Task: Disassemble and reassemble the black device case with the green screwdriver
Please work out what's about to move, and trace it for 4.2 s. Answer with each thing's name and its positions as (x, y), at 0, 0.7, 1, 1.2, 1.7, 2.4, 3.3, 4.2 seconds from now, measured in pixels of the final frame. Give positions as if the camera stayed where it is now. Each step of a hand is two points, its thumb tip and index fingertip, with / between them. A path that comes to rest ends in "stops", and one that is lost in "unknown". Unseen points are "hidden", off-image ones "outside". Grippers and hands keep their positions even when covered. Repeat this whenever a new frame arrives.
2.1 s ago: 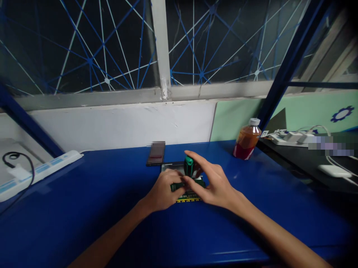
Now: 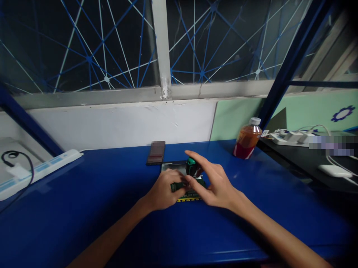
green and black screwdriver: (190, 168) (189, 169) (189, 168) (189, 167) (187, 170) (196, 163) (211, 146) (214, 143)
left hand: (190, 187)/(190, 191) (189, 186)/(190, 192) (189, 186)/(190, 191) (188, 185)/(189, 191) (191, 186)/(189, 193) (192, 192)/(194, 183) (194, 204)/(193, 188) (193, 193)/(192, 186)
right hand: (192, 179)/(187, 153) (192, 179)/(186, 154) (188, 179)/(187, 154) (190, 180)/(187, 152) (188, 182)/(185, 157) (194, 172)/(198, 146) (210, 151)/(212, 134) (211, 149)/(218, 130)

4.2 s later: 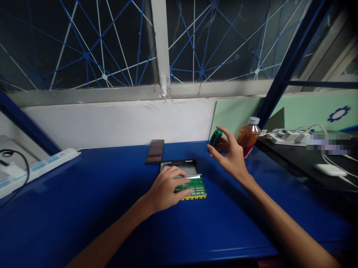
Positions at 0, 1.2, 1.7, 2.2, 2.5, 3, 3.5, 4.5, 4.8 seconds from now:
green and black screwdriver: (214, 141) (207, 148) (209, 147) (211, 147) (207, 149) (207, 149) (207, 148) (202, 155) (201, 154)
left hand: (192, 191)/(192, 184) (188, 179)/(188, 180) (189, 179)/(189, 181) (186, 178)/(188, 180) stops
right hand: (210, 147)/(217, 128) (203, 154)/(214, 133) (205, 151)/(217, 131) (207, 151)/(214, 132) (205, 154)/(209, 136) (204, 154)/(208, 136) (204, 155)/(207, 137) (201, 161)/(200, 140) (202, 160)/(200, 140)

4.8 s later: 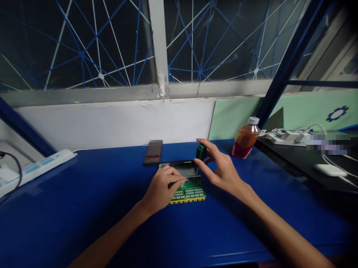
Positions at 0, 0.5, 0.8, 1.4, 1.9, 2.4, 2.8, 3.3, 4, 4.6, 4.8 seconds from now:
left hand: (184, 180)/(188, 181) (181, 179)/(187, 181) (181, 178)/(187, 181) (184, 178)/(184, 181) (180, 172)/(177, 182) (184, 178)/(182, 183) (183, 180)/(184, 184) (183, 181)/(187, 182) (182, 175)/(178, 183) (182, 174)/(181, 177) (182, 175)/(183, 182)

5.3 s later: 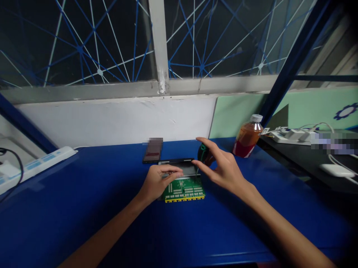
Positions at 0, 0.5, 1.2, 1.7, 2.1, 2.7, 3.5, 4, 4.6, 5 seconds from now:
left hand: (182, 174)/(183, 173) (178, 169)/(182, 166) (179, 172)/(184, 167) (180, 172)/(183, 166) (180, 177)/(186, 172) (181, 179)/(185, 176) (182, 179)/(185, 179) (183, 179)/(184, 180) (183, 179)/(185, 170) (181, 179)/(186, 168)

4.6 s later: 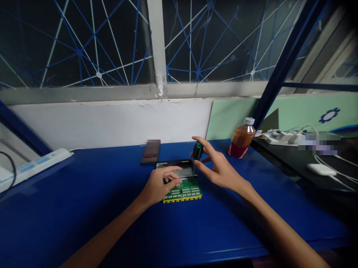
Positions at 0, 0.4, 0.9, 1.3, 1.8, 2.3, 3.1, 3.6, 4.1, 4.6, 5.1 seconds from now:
right hand: (197, 162)/(195, 138) (197, 164)/(195, 139) (197, 163)/(194, 140) (196, 163)/(193, 140) (192, 164)/(192, 142) (195, 162)/(195, 140) (196, 163)/(195, 138) (196, 159)/(199, 137) (194, 159)/(203, 137) (194, 159)/(203, 137) (195, 158)/(206, 137)

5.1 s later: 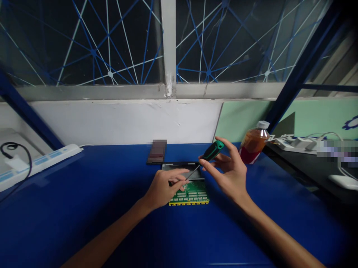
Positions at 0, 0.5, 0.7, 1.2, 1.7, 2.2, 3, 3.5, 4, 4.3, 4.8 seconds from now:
green and black screwdriver: (209, 155) (196, 154) (181, 153) (176, 158) (176, 158) (173, 160) (174, 159) (172, 161) (171, 161) (171, 160) (174, 161)
left hand: (187, 182)/(190, 173) (177, 171)/(182, 162) (175, 178)/(179, 176) (176, 180)/(178, 180) (176, 179)/(178, 180) (177, 178)/(173, 183) (175, 177)/(171, 182) (175, 177)/(173, 183) stops
right hand: (204, 161)/(217, 139) (191, 161)/(200, 137) (178, 162)/(182, 136) (175, 167)/(175, 143) (175, 167)/(175, 143) (175, 170)/(173, 143) (172, 167)/(172, 140) (175, 171)/(169, 144) (175, 171)/(171, 144) (176, 170)/(172, 144) (176, 171)/(174, 143)

